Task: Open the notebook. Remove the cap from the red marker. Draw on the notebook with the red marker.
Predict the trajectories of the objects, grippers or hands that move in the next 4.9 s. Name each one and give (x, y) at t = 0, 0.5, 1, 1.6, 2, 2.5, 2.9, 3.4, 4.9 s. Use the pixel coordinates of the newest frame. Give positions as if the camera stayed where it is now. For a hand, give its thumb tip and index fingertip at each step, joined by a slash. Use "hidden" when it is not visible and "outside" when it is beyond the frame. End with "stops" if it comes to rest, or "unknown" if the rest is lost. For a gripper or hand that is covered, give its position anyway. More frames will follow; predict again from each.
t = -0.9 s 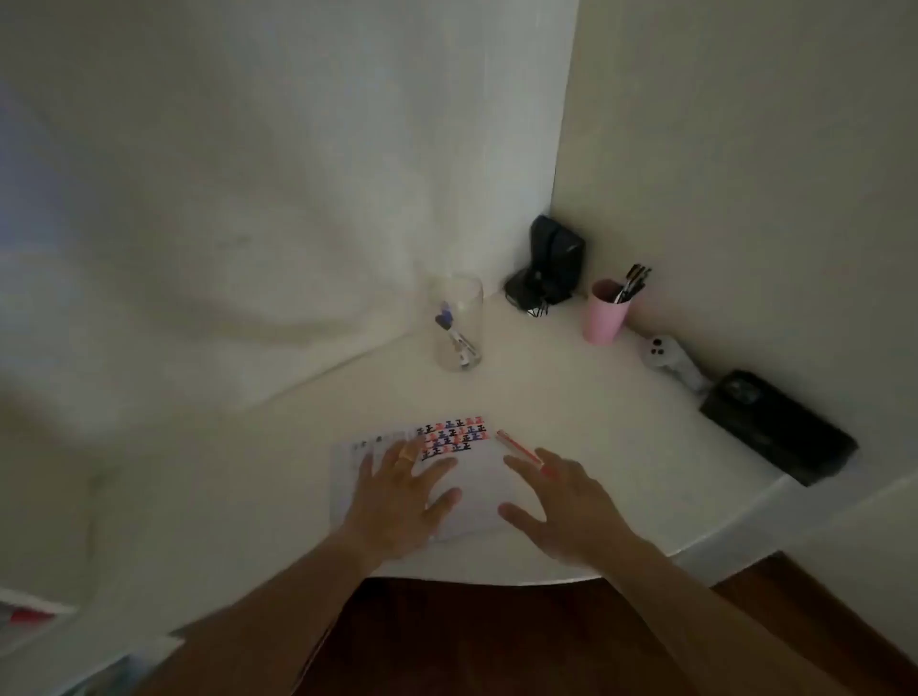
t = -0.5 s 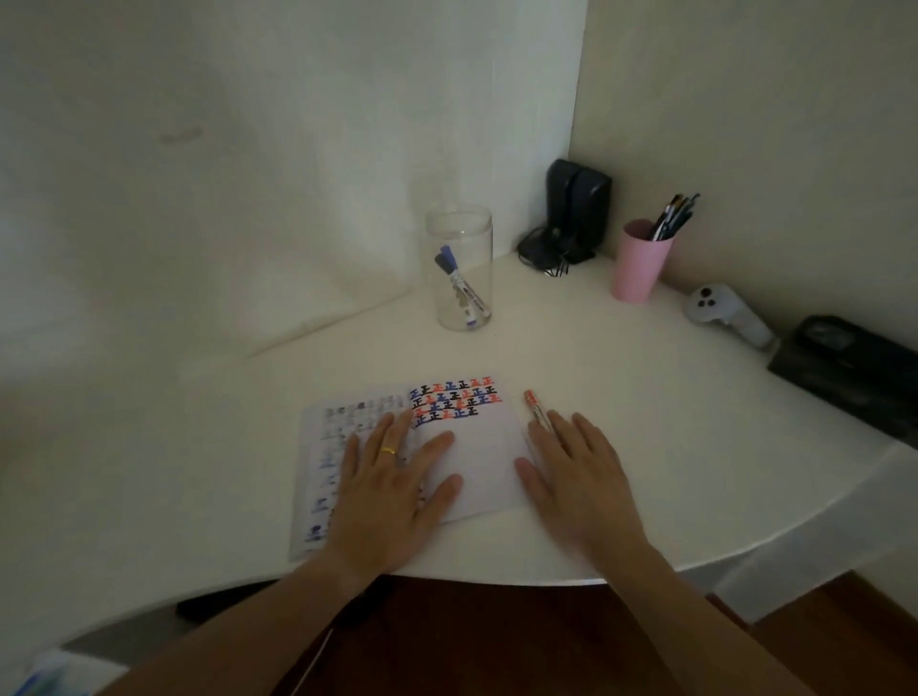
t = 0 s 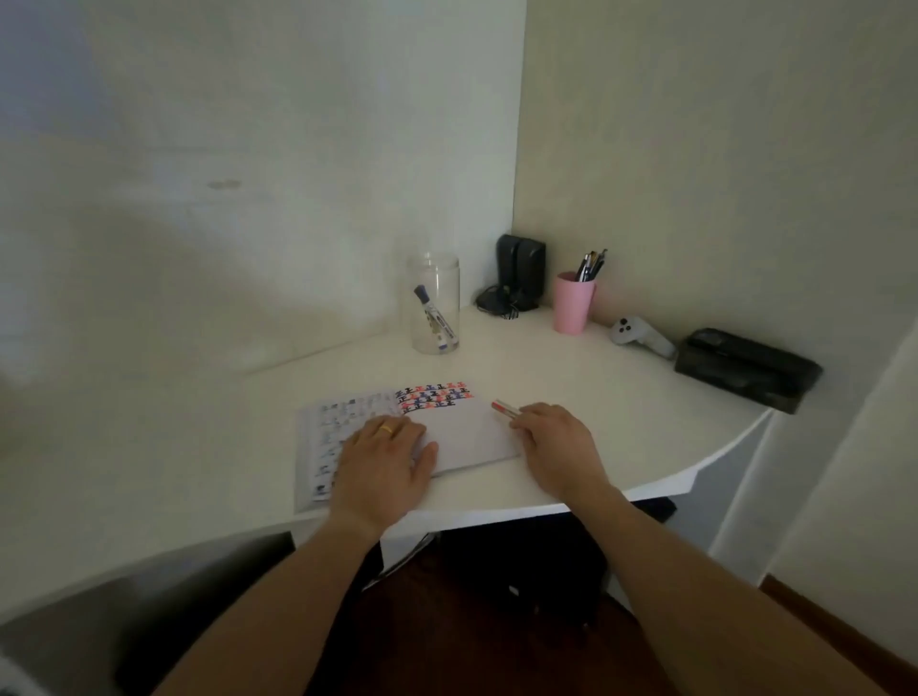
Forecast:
red and white marker: (512, 413) (511, 399) (465, 364) (472, 366) (467, 361) (467, 362) (498, 362) (493, 375) (492, 376)
red marker cap: (498, 406) (489, 385) (449, 389) (449, 391) (431, 377) (440, 375) (393, 366) (406, 395) (406, 394)
left hand: (431, 449)/(417, 448) (436, 444)/(428, 424) (416, 396)/(407, 381) (426, 379)/(436, 362) (433, 375)/(431, 376) (435, 365)/(426, 388) (396, 361)/(393, 370) (408, 393)/(411, 392) (406, 392)/(411, 394)
right hand: (530, 437)/(516, 431) (516, 409)/(509, 393) (454, 354)/(453, 363) (458, 362)/(448, 364) (439, 362)/(438, 364) (444, 354)/(442, 373) (472, 362)/(468, 364) (465, 383)/(462, 384) (466, 385)/(462, 386)

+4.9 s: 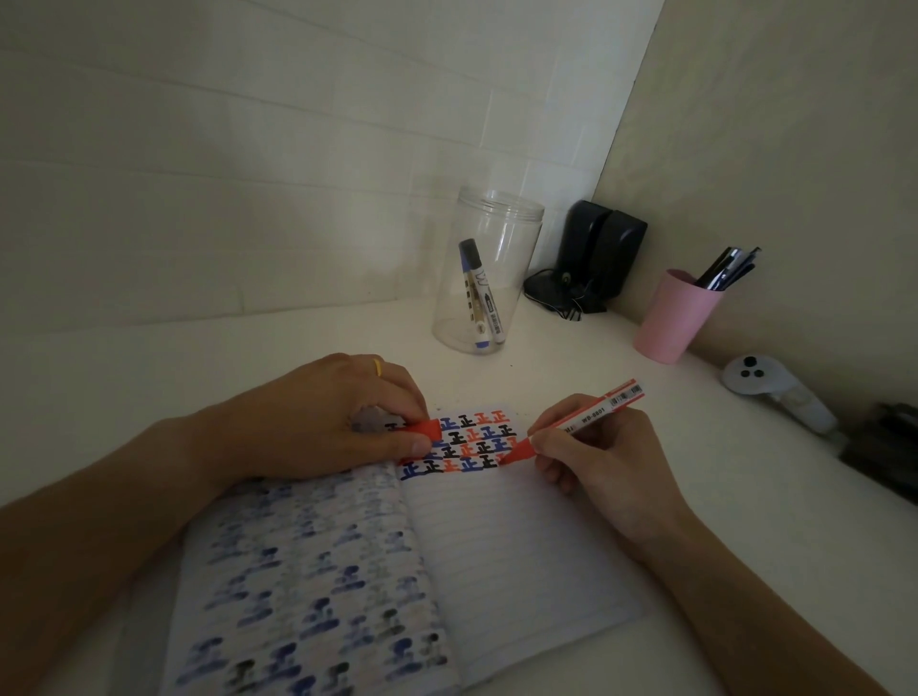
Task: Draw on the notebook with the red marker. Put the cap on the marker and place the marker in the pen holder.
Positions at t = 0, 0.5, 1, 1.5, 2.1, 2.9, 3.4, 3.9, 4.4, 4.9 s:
red and white marker: (572, 422) (579, 418) (538, 345) (520, 336) (490, 349) (489, 388) (540, 410) (494, 407) (485, 332) (511, 203)
red marker cap: (423, 431) (424, 430) (423, 423) (393, 363) (394, 354) (483, 333) (558, 343) (480, 341) (532, 293) (536, 163)
left hand: (432, 440)/(435, 435) (435, 439)/(435, 433) (440, 432)/(432, 426) (402, 376)/(403, 343) (407, 369)/(409, 345) (446, 388)/(463, 335) (431, 374)/(447, 354) (430, 373)/(446, 351) (416, 355)/(424, 336) (389, 330)/(391, 314)
right hand: (537, 437)/(532, 440) (545, 428)/(545, 438) (503, 335)/(500, 328) (523, 335)/(510, 329) (498, 351)/(481, 343) (480, 336)/(450, 394) (549, 314)/(569, 389) (486, 345)/(456, 369) (513, 315)/(531, 285) (527, 178)/(538, 153)

